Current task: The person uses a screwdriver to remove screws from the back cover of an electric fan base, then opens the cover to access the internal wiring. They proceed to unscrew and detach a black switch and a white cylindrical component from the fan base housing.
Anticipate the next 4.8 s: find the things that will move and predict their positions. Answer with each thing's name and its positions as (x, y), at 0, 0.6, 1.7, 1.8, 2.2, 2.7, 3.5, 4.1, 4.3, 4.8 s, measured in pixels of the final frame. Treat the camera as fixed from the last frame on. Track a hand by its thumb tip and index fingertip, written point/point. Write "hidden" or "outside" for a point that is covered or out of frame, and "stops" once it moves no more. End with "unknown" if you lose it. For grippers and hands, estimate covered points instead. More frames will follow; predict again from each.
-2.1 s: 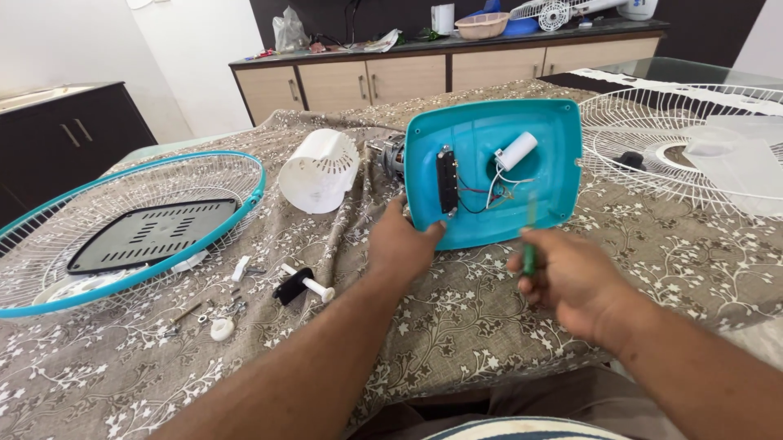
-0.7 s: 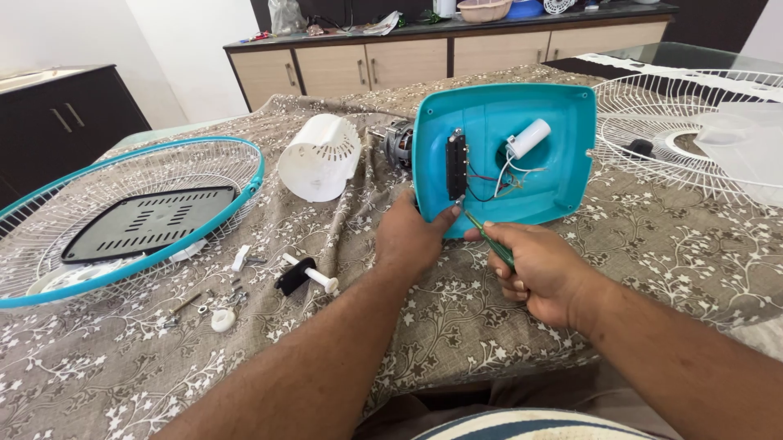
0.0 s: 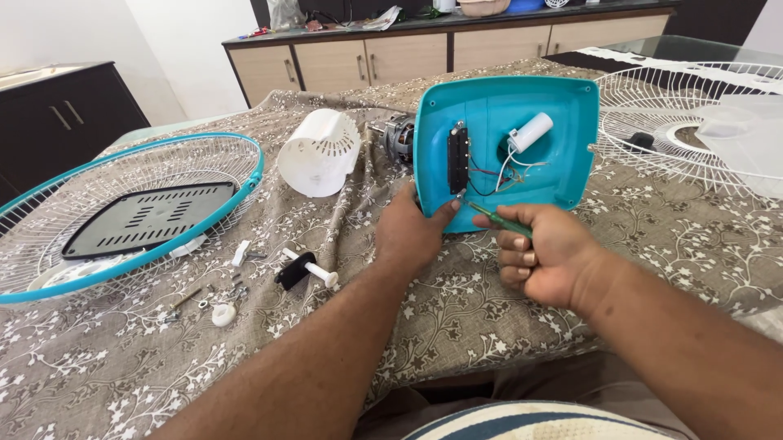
green screwdriver: (499, 220) (487, 212) (488, 226) (485, 228) (490, 221) (486, 213) (483, 210) (489, 208) stops
left hand: (457, 205)/(432, 194) (462, 207)/(436, 197) (461, 203)/(434, 197) (461, 205)/(434, 199) (462, 206)/(432, 195) (463, 207)/(434, 195) (462, 207)/(432, 193) (456, 209)/(431, 199) (456, 202)/(399, 148) (466, 224)/(460, 169)
right hand: (503, 211)/(479, 222) (486, 213)/(489, 224) (491, 215)/(475, 228) (487, 215)/(473, 228) (489, 212)/(479, 222) (490, 220)/(495, 223) (489, 212)/(503, 222) (497, 202)/(512, 197) (498, 206)/(505, 198) (484, 210)/(491, 200)

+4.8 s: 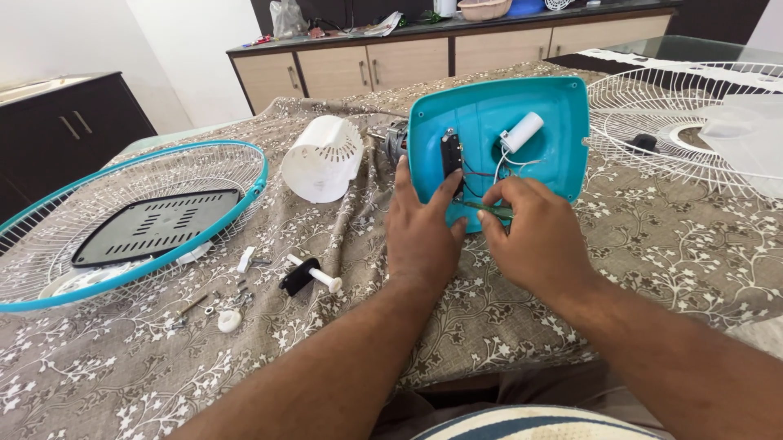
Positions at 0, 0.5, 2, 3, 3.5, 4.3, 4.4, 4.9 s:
green screwdriver: (489, 209) (488, 209) (491, 200) (469, 228) (464, 226) (452, 214) stops
teal fan base: (497, 153) (493, 151) (496, 149) (487, 150) (488, 151) (487, 146) stops
left hand: (466, 227)/(458, 174) (461, 228)/(447, 167) (442, 196)/(461, 191) (439, 200)/(457, 196) (441, 196)/(455, 196) (443, 188)/(451, 191) (441, 189)/(452, 191) (433, 189)/(452, 186)
right hand: (482, 214)/(489, 204) (477, 209)/(485, 198) (482, 201)/(489, 189) (482, 226)/(465, 228) (474, 228)/(462, 238) (465, 213)/(458, 219) (462, 212)/(457, 218) (470, 215)/(463, 212)

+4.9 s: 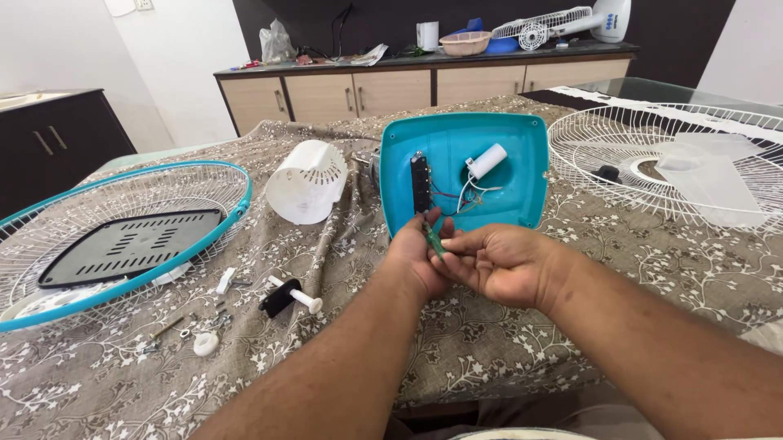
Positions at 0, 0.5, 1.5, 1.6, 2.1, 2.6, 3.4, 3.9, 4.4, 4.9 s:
right hand: (453, 241)/(446, 239) (444, 242)/(442, 240) (449, 235)/(440, 238) (453, 238)/(440, 239) (454, 240)/(446, 240) (443, 232)/(434, 232) (443, 229)/(438, 229) (446, 233)/(438, 236) (442, 232)/(436, 228) (448, 245)/(445, 241)

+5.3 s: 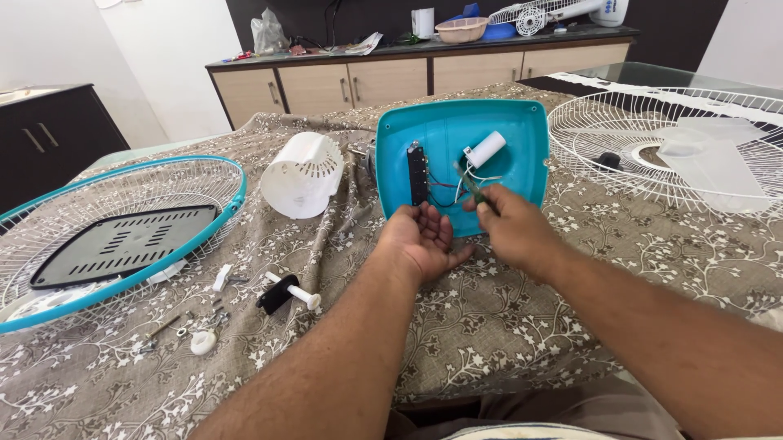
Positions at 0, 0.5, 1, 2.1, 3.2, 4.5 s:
green screwdriver: (472, 188) (465, 214) (466, 213) (461, 221) (461, 222) (442, 197)
small metal screw: (421, 204) (423, 204) (422, 206) (282, 217) hidden hidden
left hand: (419, 209)/(426, 206) (426, 213)/(430, 209) (418, 206)/(427, 210) (282, 223)/(279, 220) (396, 222)/(362, 201) (417, 180)/(387, 90)
right hand: (476, 207)/(467, 210) (473, 227)/(468, 221) (473, 228)/(469, 220) (467, 236)/(465, 230) (468, 236)/(470, 230) (446, 195)/(437, 189)

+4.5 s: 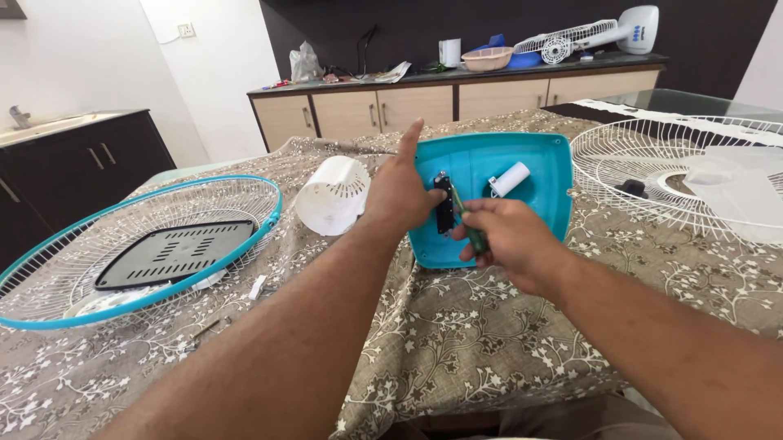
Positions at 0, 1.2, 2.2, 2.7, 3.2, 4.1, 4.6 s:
green screwdriver: (465, 218) (461, 199) (453, 183) (469, 187) (469, 198) (468, 185) (472, 183)
left hand: (441, 201)/(415, 118) (447, 202)/(418, 139) (444, 204)/(425, 139) (445, 194)/(413, 131) (431, 199)/(426, 162) (431, 193)/(431, 173) (436, 196)/(433, 174)
right hand: (468, 216)/(460, 210) (465, 189)/(455, 197) (460, 205)/(456, 186) (456, 195)/(464, 191) (467, 183)/(454, 197) (459, 180)/(477, 178) (463, 185)/(473, 180)

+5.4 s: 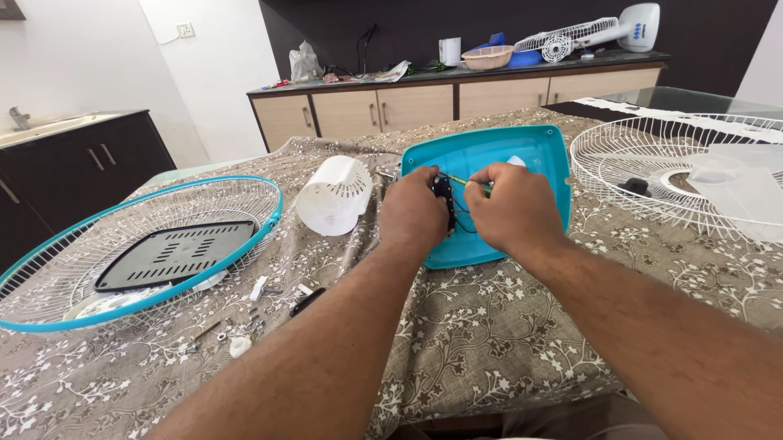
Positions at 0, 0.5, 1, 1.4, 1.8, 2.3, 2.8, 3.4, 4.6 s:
green screwdriver: (477, 186) (475, 186) (470, 180) (462, 176) (472, 170) (476, 165) (478, 172) (477, 173) (464, 174)
right hand: (469, 186)/(476, 185) (471, 191)/(476, 183) (453, 178)/(471, 169) (436, 181)/(447, 169) (450, 176)/(470, 152) (466, 169)/(475, 155) (468, 175)/(478, 165) (464, 174)/(477, 165) (447, 179)/(452, 147)

